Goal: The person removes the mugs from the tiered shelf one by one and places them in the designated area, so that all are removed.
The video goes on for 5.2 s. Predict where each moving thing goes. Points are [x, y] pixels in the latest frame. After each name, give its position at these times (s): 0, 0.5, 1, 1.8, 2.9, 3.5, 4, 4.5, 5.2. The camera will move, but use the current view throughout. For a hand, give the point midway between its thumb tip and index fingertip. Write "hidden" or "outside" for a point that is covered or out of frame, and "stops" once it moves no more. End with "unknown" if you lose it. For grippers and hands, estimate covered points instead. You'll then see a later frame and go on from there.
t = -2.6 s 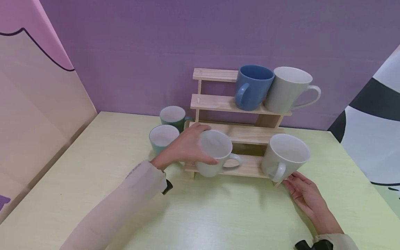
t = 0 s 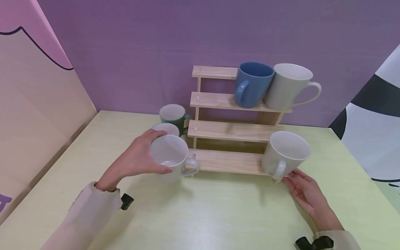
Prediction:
white mug: [169, 157] [157, 157] [146, 156] [129, 154] [121, 145] [120, 139] [120, 133] [123, 129] [132, 123]
left hand: [178, 150] [167, 151] [156, 151] [139, 148] [130, 137] [128, 133] [128, 126] [131, 122] [140, 116]

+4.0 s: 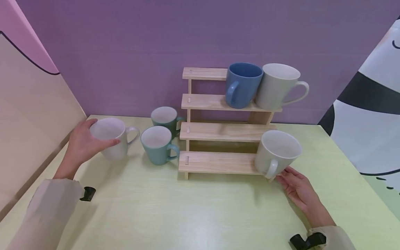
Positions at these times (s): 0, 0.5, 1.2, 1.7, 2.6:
white mug: [110, 138] [113, 133] [123, 126] [127, 125] [132, 123]
left hand: [118, 130] [121, 126] [131, 119] [134, 117] [141, 116]

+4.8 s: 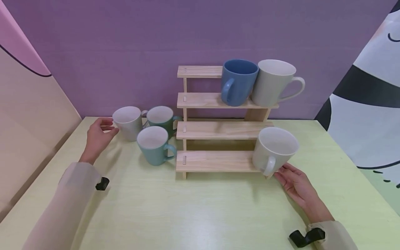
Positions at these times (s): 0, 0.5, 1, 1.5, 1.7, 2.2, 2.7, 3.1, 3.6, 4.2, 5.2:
left hand: [126, 125] [128, 128] [130, 132] [135, 136] [136, 138] [140, 137] [149, 133] [162, 130] [178, 124] [196, 123] [221, 125]

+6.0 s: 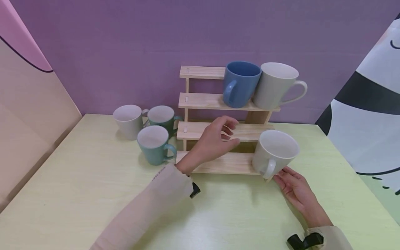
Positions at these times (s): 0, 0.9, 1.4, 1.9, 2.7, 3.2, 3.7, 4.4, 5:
left hand: [244, 132] [259, 137] [265, 140] [275, 143] [281, 143] [284, 144] [283, 144] [281, 147] [277, 149]

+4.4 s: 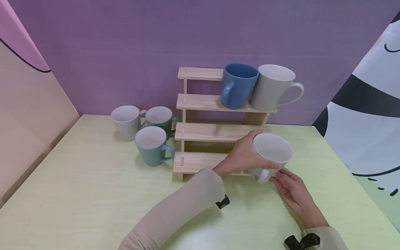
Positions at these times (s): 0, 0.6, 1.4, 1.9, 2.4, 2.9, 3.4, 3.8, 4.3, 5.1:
white mug: [269, 156] [267, 158] [261, 160] [255, 160] [246, 161] [235, 162] [221, 163] [212, 164] [200, 165] [179, 163]
left hand: [278, 148] [274, 150] [267, 152] [260, 152] [252, 153] [242, 154] [228, 156] [218, 156] [208, 157] [186, 155]

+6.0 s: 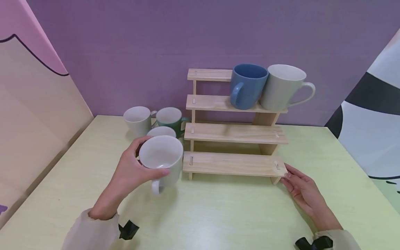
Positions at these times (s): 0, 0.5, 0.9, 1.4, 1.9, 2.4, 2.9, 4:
white mug: [162, 160] [148, 161] [138, 159] [132, 155] [129, 152] [127, 148] [127, 145] [126, 144]
left hand: [169, 152] [157, 153] [146, 151] [140, 147] [137, 144] [135, 141] [134, 138] [134, 137]

